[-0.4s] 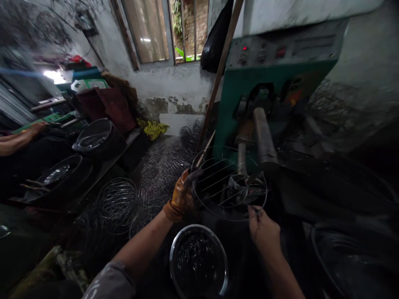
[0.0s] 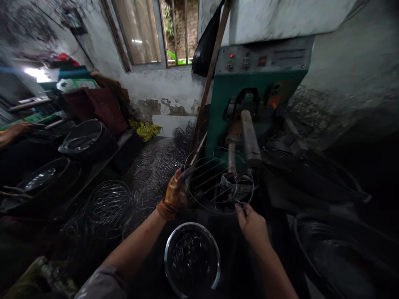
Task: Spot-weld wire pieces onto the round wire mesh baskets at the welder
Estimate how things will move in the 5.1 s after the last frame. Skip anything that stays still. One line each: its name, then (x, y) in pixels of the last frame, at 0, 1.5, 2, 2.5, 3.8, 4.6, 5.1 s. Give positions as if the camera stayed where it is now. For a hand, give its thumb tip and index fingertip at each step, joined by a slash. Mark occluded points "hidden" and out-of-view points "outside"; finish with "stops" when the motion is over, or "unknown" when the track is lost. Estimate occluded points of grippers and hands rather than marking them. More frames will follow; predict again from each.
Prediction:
round wire mesh basket: (221, 184) (218, 177) (219, 185) (217, 184) (218, 197) (196, 195) (200, 196)
left hand: (199, 193)/(191, 169) (180, 211)/(182, 216) (183, 217)/(174, 195) (189, 179)/(188, 164) unknown

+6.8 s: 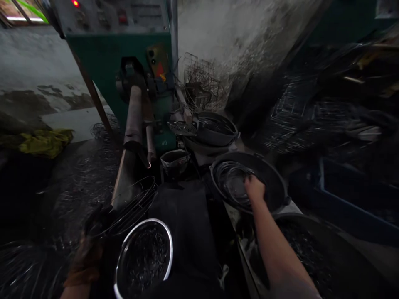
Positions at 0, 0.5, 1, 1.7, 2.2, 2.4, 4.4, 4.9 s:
round wire mesh basket: (128, 208) (133, 206) (138, 204) (141, 200) (141, 207) (135, 210) (118, 216) (109, 225)
thin wire ring: (236, 180) hidden hidden (223, 186) (138, 205) (125, 221) (122, 195) (107, 224)
right hand: (247, 179)/(249, 179) (307, 171)/(304, 169) (302, 183)/(302, 188) (228, 181)/(226, 177) (156, 216)/(155, 217) (144, 238)/(142, 238) (126, 196)/(140, 195) (120, 236)/(117, 240)

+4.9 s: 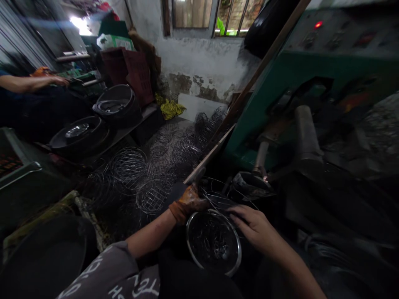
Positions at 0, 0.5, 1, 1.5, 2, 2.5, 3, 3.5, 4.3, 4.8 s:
round wire mesh basket: (224, 198) (221, 201) (224, 198) (232, 196) (234, 196) (231, 195) (231, 195) (229, 199) (236, 199) (245, 193)
thin wire ring: (223, 196) (221, 199) (223, 192) (233, 190) (235, 190) (232, 190) (231, 190) (230, 193) (236, 193) (246, 187)
right hand: (232, 214)/(224, 213) (241, 214)/(231, 208) (238, 196)/(231, 194) (247, 201)/(241, 200) (249, 200)/(243, 201) (243, 200)/(237, 199) (245, 201)/(240, 201) (241, 200)/(237, 202) (244, 199)/(242, 204) (257, 192)/(253, 194)

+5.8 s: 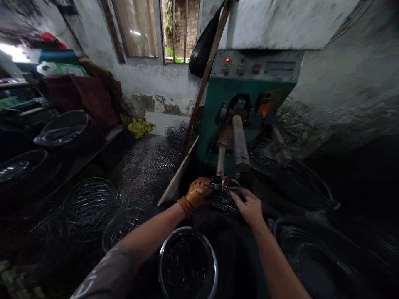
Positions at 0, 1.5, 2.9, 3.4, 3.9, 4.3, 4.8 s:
round wire mesh basket: (223, 197) (223, 193) (226, 197) (217, 194) (213, 190) (218, 191) (223, 195)
thin wire ring: (223, 189) (223, 186) (227, 190) (217, 187) (213, 182) (218, 184) (224, 189)
right hand: (232, 193)/(230, 193) (232, 189)/(232, 193) (244, 204)/(242, 203) (233, 193)/(229, 194) (231, 187)/(225, 188) (238, 192)/(234, 187) (241, 197)/(238, 193)

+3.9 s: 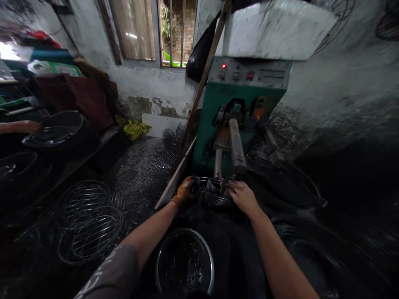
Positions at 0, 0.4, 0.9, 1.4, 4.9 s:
round wire mesh basket: (211, 190) (216, 192) (221, 195) (210, 191) hidden
thin wire ring: (211, 183) (216, 185) (221, 190) (211, 184) hidden
right hand: (228, 187)/(222, 188) (235, 192)/(231, 187) (238, 196)/(235, 193) (225, 187)/(221, 185) unknown

